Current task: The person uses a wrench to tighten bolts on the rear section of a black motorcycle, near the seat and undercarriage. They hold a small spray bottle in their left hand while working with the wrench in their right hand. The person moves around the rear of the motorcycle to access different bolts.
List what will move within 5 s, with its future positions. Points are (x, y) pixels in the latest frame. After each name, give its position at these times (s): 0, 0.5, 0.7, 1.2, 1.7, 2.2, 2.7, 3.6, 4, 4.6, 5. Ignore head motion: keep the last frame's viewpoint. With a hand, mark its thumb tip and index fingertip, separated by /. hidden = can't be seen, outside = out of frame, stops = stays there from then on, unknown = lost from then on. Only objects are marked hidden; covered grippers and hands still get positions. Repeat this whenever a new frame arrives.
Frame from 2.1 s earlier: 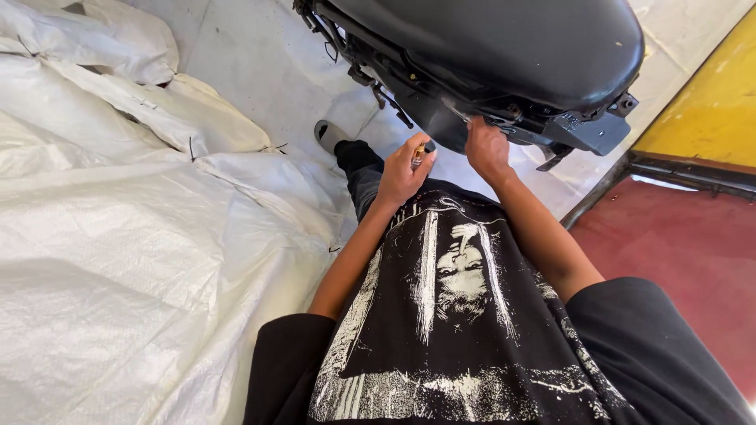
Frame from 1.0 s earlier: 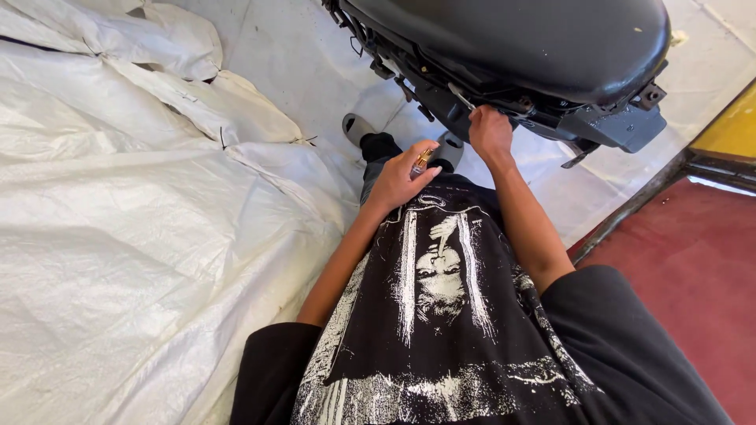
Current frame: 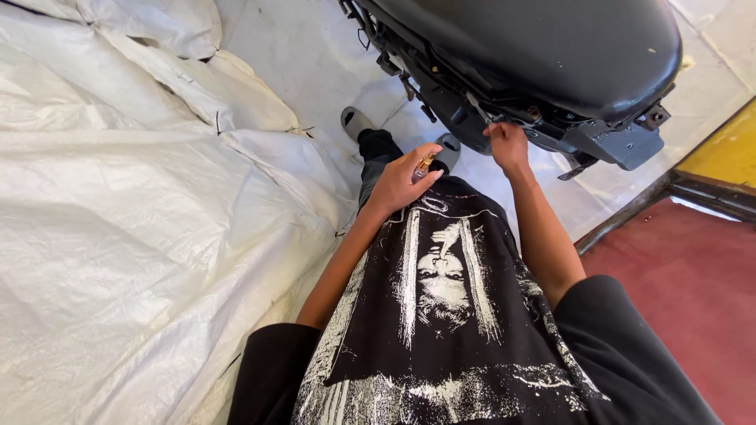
small spray bottle with gold top: (422, 166) (420, 163) (416, 164) (418, 162) (421, 165) (416, 162) (414, 160) (397, 132) (370, 98) (364, 72) (359, 82)
left hand: (440, 175)/(441, 146) (439, 173)/(438, 143) (435, 174)/(431, 143) (437, 174)/(434, 143) (440, 175)/(436, 145) (436, 167)/(429, 138) (432, 166)/(425, 136) (416, 139)/(411, 111) (389, 109)/(386, 75) (380, 89)/(385, 53) (376, 97)/(381, 62)
right hand: (492, 128)/(482, 135) (483, 122)/(475, 129) (493, 133)/(484, 140) (484, 119)/(476, 126) (488, 127)/(490, 138) (484, 121)/(483, 130) (482, 121)/(474, 129) (488, 127)/(487, 137) (485, 128)/(485, 137) (482, 124)/(481, 133) (479, 119)/(481, 126)

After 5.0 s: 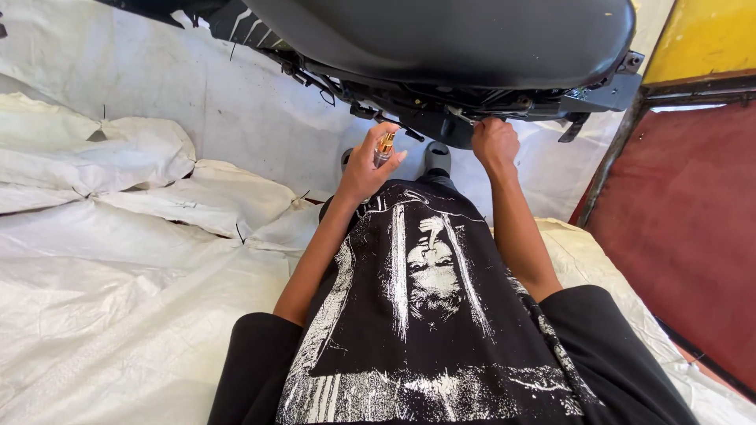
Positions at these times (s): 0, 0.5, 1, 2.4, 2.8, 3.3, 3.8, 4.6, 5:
small spray bottle with gold top: (383, 149) (384, 152) (393, 152) (420, 156) (436, 160) (430, 157) (412, 155) (393, 153) (388, 152)
left hand: (403, 154)/(397, 124) (404, 158)/(396, 129) (412, 158)/(406, 128) (439, 160)/(429, 133) (456, 165)/(448, 137) (449, 161)/(440, 134) (431, 159)/(421, 132) (414, 157)/(404, 128) (409, 157)/(399, 128)
right hand: (478, 126)/(482, 130) (475, 121)/(478, 127) (482, 126)/(484, 131) (492, 131)/(490, 128) (493, 133)/(487, 128) (487, 128)/(481, 129) (487, 123)/(482, 124) (481, 121)/(476, 123) (479, 120)/(475, 120)

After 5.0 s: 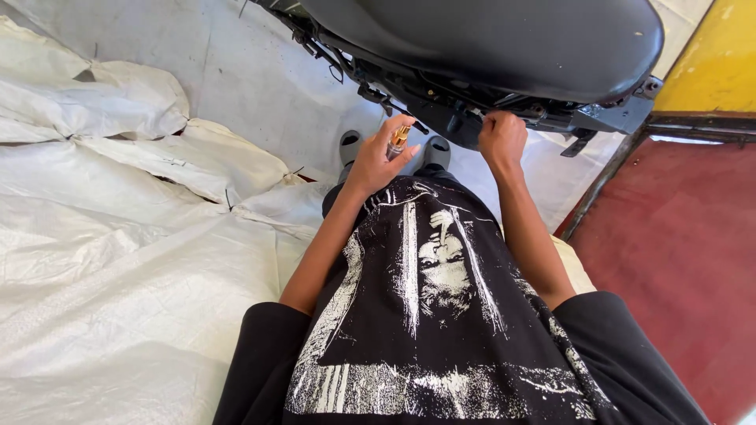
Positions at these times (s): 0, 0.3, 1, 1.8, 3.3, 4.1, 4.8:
small spray bottle with gold top: (397, 142) (397, 140) (412, 149) (435, 167) (425, 164) (417, 163) (416, 166)
left hand: (417, 150)/(412, 118) (417, 149)/(414, 117) (432, 158)/(429, 127) (452, 177)/(452, 149) (442, 172)/(439, 145) (436, 170)/(432, 140) (435, 173)/(429, 146)
right hand: (489, 123)/(485, 123) (488, 126)/(486, 124) (489, 131)/(485, 126) (479, 129)/(475, 125) (481, 125)/(477, 122) (482, 125)/(477, 123) (492, 138)/(491, 137)

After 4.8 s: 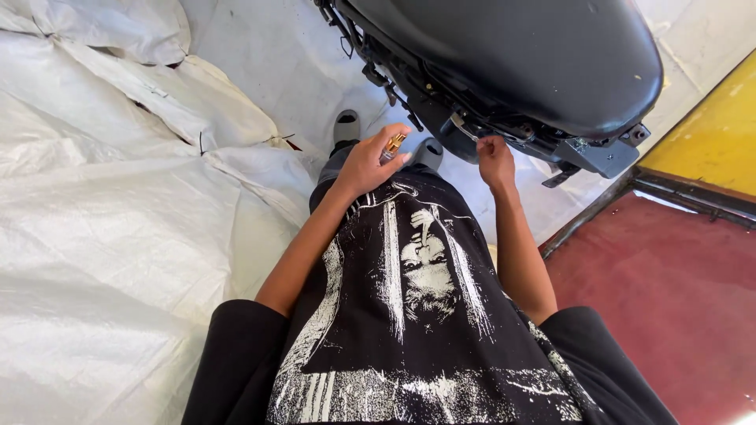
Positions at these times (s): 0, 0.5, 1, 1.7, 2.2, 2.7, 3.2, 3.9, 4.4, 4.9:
small spray bottle with gold top: (391, 148) (376, 134) (352, 116) (350, 103) (347, 111) (348, 112) (332, 109) (307, 82) (309, 88) (307, 88)
slim silver wrench: (467, 131) (470, 120) (470, 119) (471, 117) (482, 129) (431, 129) (452, 118) (441, 97) (434, 97) (430, 98)
left hand: (408, 159)/(408, 130) (393, 145)/(392, 114) (372, 127)/(367, 94) (365, 118)/(368, 85) (362, 119)/(371, 91) (364, 124)/(376, 99) (348, 120)/(358, 96) (326, 97)/(324, 63) (325, 104)/(326, 72) (325, 105)/(325, 71)
right hand: (480, 144)/(479, 144) (484, 129)/(486, 137) (483, 124)/(486, 130) (484, 125)/(486, 129) (495, 142)/(497, 144) (442, 144)/(440, 146) (453, 137)/(450, 140) (447, 114)/(442, 115) (440, 116)/(437, 117) (437, 116)/(439, 121)

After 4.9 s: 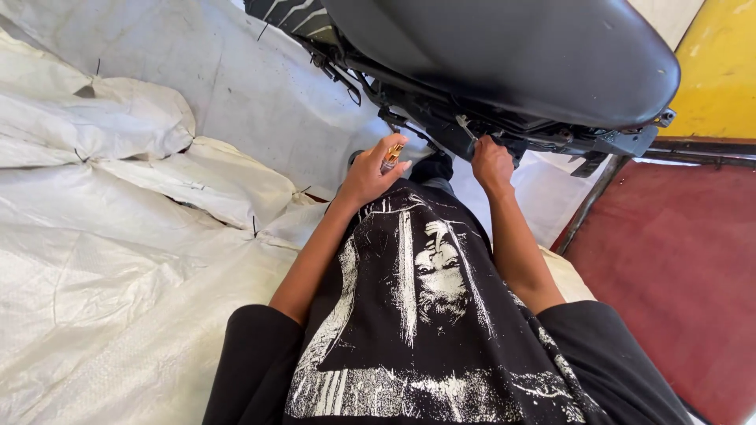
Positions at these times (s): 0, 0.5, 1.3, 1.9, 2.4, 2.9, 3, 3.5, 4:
right hand: (479, 144)/(480, 147) (474, 135)/(477, 139) (469, 139)/(470, 143) (470, 142)/(470, 145) (482, 150)/(481, 152) (477, 147)/(473, 148) (467, 148)/(459, 150) stops

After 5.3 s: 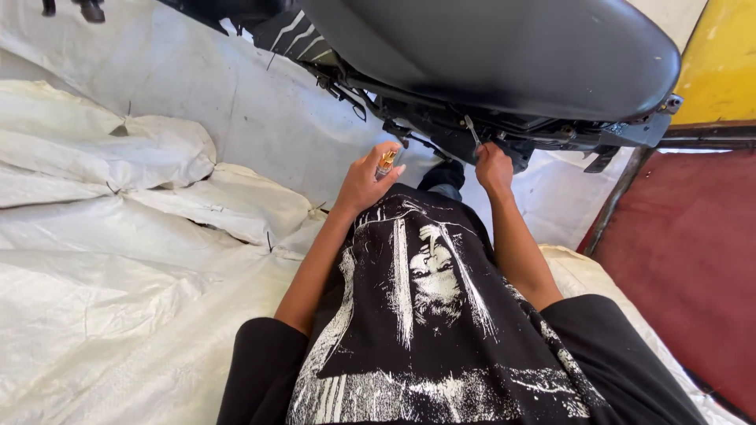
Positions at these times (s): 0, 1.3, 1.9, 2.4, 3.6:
small spray bottle with gold top: (385, 164) (393, 197) (427, 206) (396, 173) (381, 138)
slim silver wrench: (474, 132) (474, 138) (458, 149) (455, 172) (418, 206)
left hand: (403, 171)/(399, 145) (411, 201)/(402, 180) (445, 211)/(440, 188) (413, 185)/(414, 160) (398, 150)/(400, 128)
right hand: (482, 149)/(478, 152) (482, 153)/(480, 160) (466, 163)/(462, 167) (456, 175)/(454, 183) (423, 217)/(416, 226)

